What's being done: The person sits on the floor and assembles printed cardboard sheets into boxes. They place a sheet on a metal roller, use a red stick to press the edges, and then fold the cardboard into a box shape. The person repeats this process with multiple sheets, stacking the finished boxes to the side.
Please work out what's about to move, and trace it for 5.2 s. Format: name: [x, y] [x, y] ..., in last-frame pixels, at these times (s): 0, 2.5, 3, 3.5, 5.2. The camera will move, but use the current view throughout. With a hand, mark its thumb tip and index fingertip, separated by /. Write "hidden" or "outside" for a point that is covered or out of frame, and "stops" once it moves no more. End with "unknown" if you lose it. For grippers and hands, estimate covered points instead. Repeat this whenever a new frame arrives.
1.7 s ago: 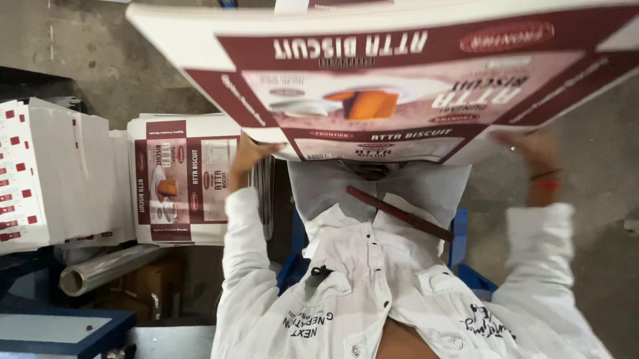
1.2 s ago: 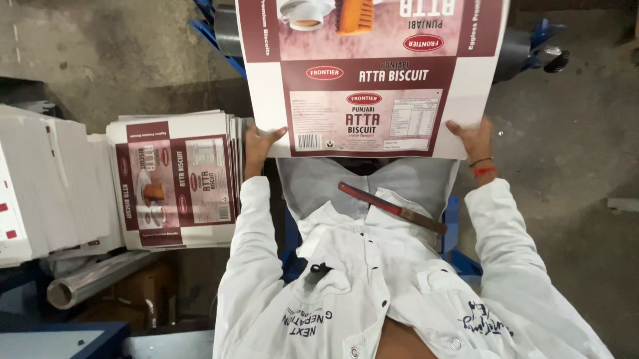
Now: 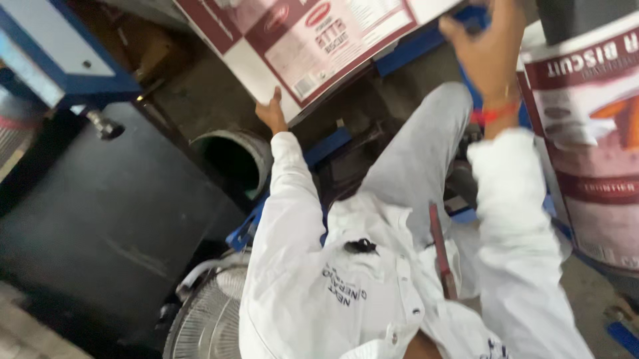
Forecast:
red knife with wooden handle: [441, 249] [519, 233] [604, 186] [552, 178] [585, 186]
bundle of printed biscuit box sheets: [315, 30] [484, 36] stops
roll of laminated printed sheets: [589, 140] hidden outside [634, 41] outside

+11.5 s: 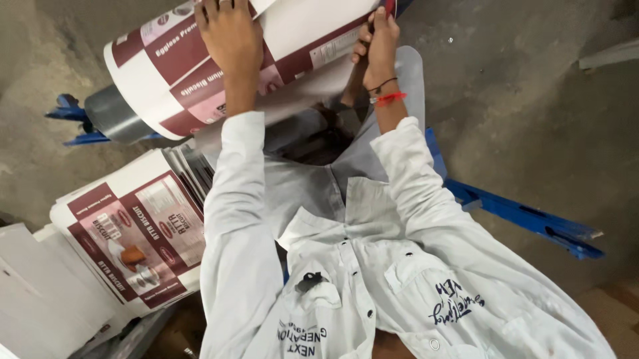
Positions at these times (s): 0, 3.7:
roll of laminated printed sheets: [250, 55] [247, 41]

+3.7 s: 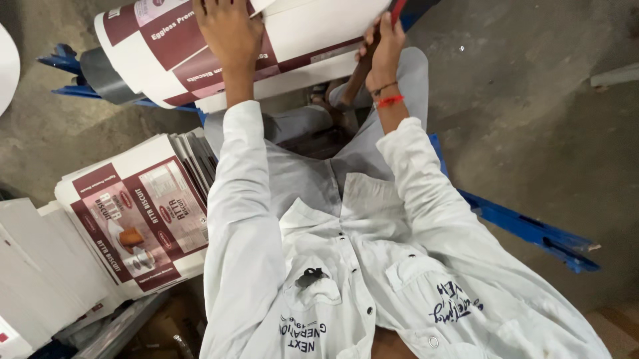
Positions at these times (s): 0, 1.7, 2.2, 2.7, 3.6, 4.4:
red knife with wooden handle: [377, 42] [425, 44] [404, 109] [375, 62] [280, 120] [367, 111]
roll of laminated printed sheets: [250, 40] hidden [246, 42] [245, 35] [253, 39] [266, 36]
right hand: [390, 14]/[377, 26] [416, 47]/[438, 50] [397, 109]/[407, 104] [374, 70]/[371, 83] [266, 98]/[263, 90] [369, 123]/[360, 126]

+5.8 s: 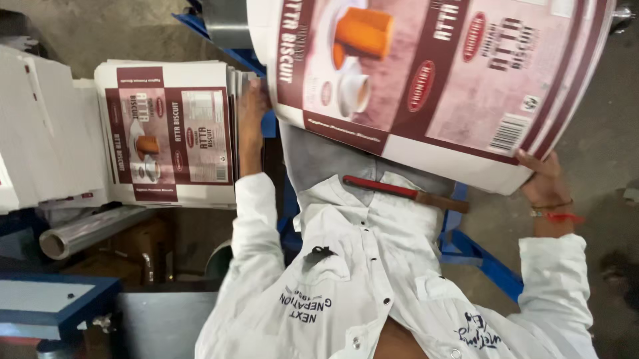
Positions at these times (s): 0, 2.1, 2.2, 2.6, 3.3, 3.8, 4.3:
bundle of printed biscuit box sheets: [424, 75] [351, 89] [349, 94] [337, 105] [347, 78] [379, 72] [410, 93]
left hand: [271, 80]/[263, 71] [225, 116]/[234, 106] [220, 118]/[226, 110] [199, 119]/[192, 113] [171, 117]/[172, 109] [158, 75]/[165, 65] [223, 34]/[229, 8]

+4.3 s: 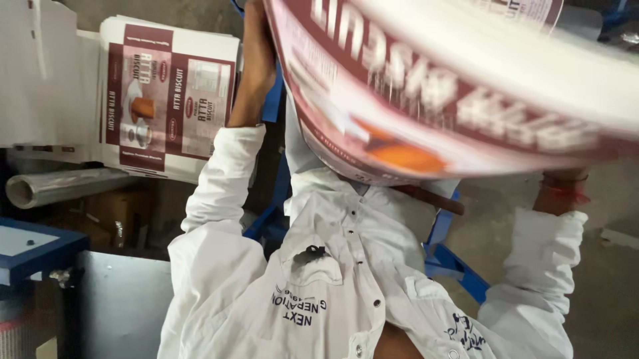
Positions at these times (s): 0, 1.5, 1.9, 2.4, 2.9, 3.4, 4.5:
bundle of printed biscuit box sheets: [439, 110] [392, 10] [462, 63] [455, 98] [477, 45] [465, 45] [450, 26]
left hand: [260, 18]/outside [325, 72]/[297, 58] [428, 97]/[433, 85] [413, 178]/[415, 172] [440, 53]/[425, 16] outside [313, 125]/[306, 103]
right hand: [583, 126]/[602, 110] [613, 105]/outside [463, 127]/[426, 90] unknown

